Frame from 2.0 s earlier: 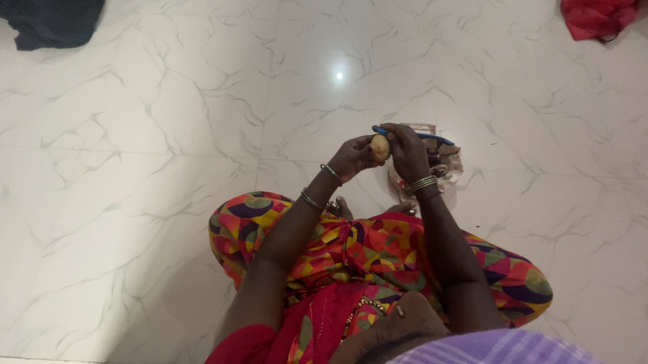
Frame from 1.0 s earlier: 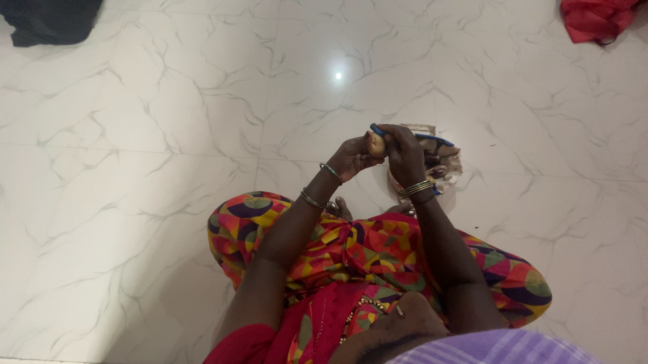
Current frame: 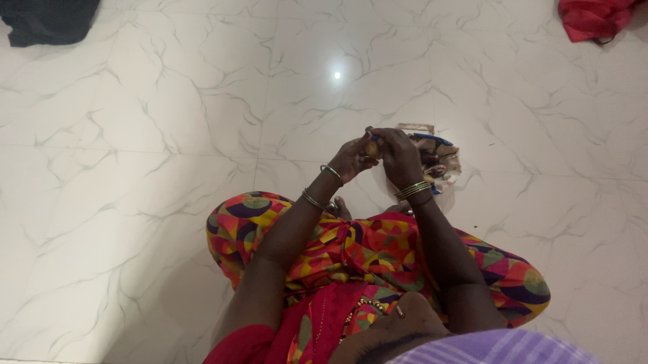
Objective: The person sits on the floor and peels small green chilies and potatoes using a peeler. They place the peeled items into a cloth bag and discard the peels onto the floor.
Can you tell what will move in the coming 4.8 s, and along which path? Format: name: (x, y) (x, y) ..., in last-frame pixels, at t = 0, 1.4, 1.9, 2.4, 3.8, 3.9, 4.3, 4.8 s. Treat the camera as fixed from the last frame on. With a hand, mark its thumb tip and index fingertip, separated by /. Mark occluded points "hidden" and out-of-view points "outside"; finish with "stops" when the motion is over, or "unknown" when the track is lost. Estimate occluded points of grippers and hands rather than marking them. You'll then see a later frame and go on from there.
small potato: (372, 147) (380, 149) (364, 130) (375, 140) (376, 145) (371, 142) (379, 145) (366, 130)
left hand: (365, 133)/(377, 143) (374, 148)/(382, 136) (362, 134)/(367, 123) (365, 141)/(375, 125) (369, 142)/(378, 133) (364, 136)/(374, 131) (371, 146)/(382, 137) (358, 131)/(369, 130)

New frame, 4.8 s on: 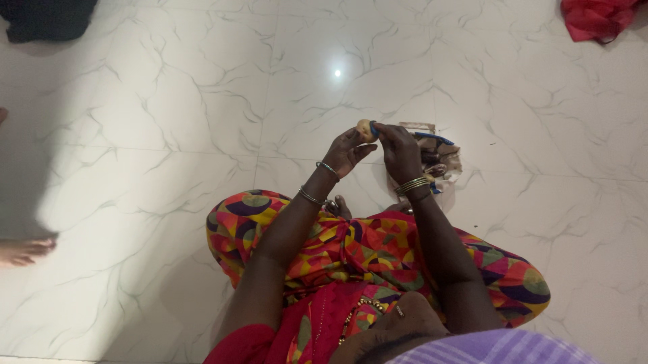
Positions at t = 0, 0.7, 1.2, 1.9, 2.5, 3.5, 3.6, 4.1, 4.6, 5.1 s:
small potato: (366, 129) (363, 128) (366, 136) (377, 139) (364, 120) (369, 133) (375, 140) (372, 134) (383, 144) (362, 128)
left hand: (357, 130)/(369, 129) (354, 123)/(370, 126) (356, 124)/(373, 132) (373, 148)/(377, 123) (347, 118)/(362, 113) (356, 124)/(370, 120) (363, 129)/(375, 123) (368, 132)/(375, 127) (378, 151)/(384, 130) (361, 130)/(363, 125)
right hand: (380, 135)/(376, 123) (379, 138)/(372, 127) (377, 139)/(372, 126) (391, 132)/(384, 120) (369, 144)/(363, 134) (380, 136)/(377, 123) (385, 132)/(382, 119) (382, 135)/(378, 121) (393, 129)/(388, 119) (376, 139)/(374, 127)

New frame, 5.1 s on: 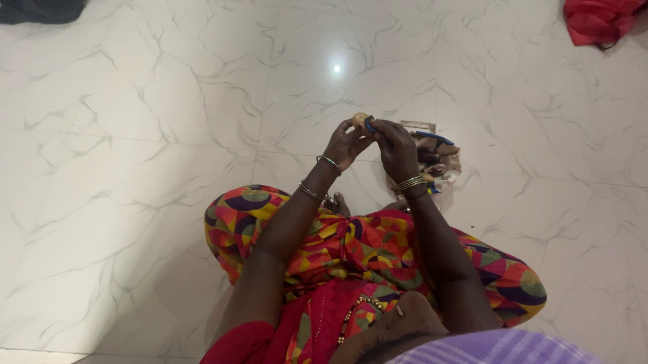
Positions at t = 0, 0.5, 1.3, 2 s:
small potato: (360, 122) (384, 147) (370, 131) (381, 139)
blue peeler: (370, 124) (383, 125) (374, 127) (384, 120)
left hand: (360, 124)/(361, 119) (384, 157)/(388, 136) (369, 134)/(372, 123) (379, 147)/(385, 133)
right hand: (376, 134)/(374, 122) (392, 127)/(386, 118) (375, 133)/(371, 119) (392, 124)/(390, 112)

